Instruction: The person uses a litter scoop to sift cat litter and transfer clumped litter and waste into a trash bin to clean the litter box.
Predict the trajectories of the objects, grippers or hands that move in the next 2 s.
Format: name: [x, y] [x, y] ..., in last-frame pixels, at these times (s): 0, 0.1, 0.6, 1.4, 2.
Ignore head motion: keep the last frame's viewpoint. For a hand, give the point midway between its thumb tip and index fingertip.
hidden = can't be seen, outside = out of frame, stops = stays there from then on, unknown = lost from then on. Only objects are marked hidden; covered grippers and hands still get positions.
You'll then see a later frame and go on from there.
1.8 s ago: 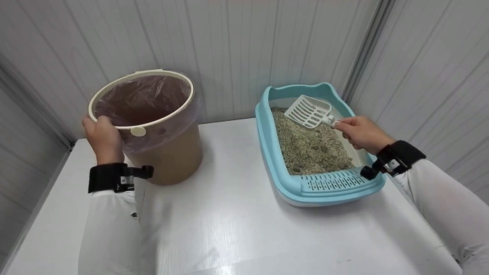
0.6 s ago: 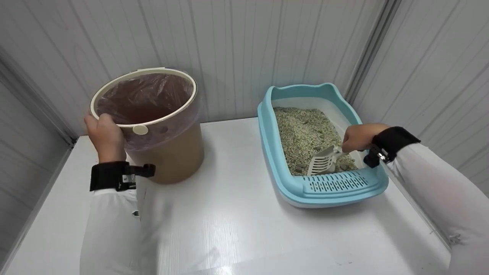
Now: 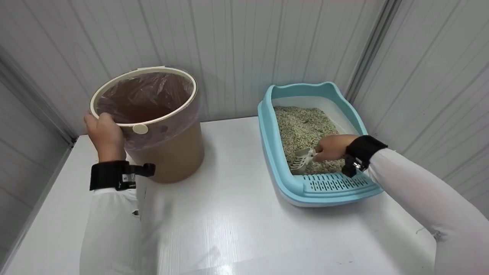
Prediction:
white slotted litter scoop: [304, 159] [302, 158] [300, 154] [296, 141] [312, 111]
right hand: [318, 156] [315, 157] [311, 153] [310, 147] [321, 129]

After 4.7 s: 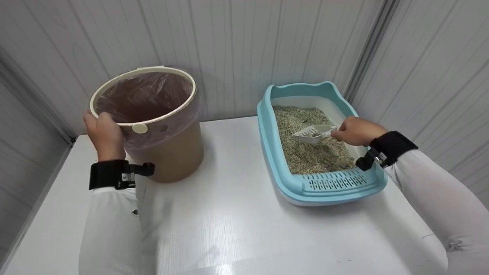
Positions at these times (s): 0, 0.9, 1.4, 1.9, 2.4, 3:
white slotted litter scoop: [316, 134] [315, 131] [317, 98] [314, 98] [314, 96] [302, 90]
right hand: [338, 135] [336, 131] [325, 119] [323, 119] [324, 117] [315, 111]

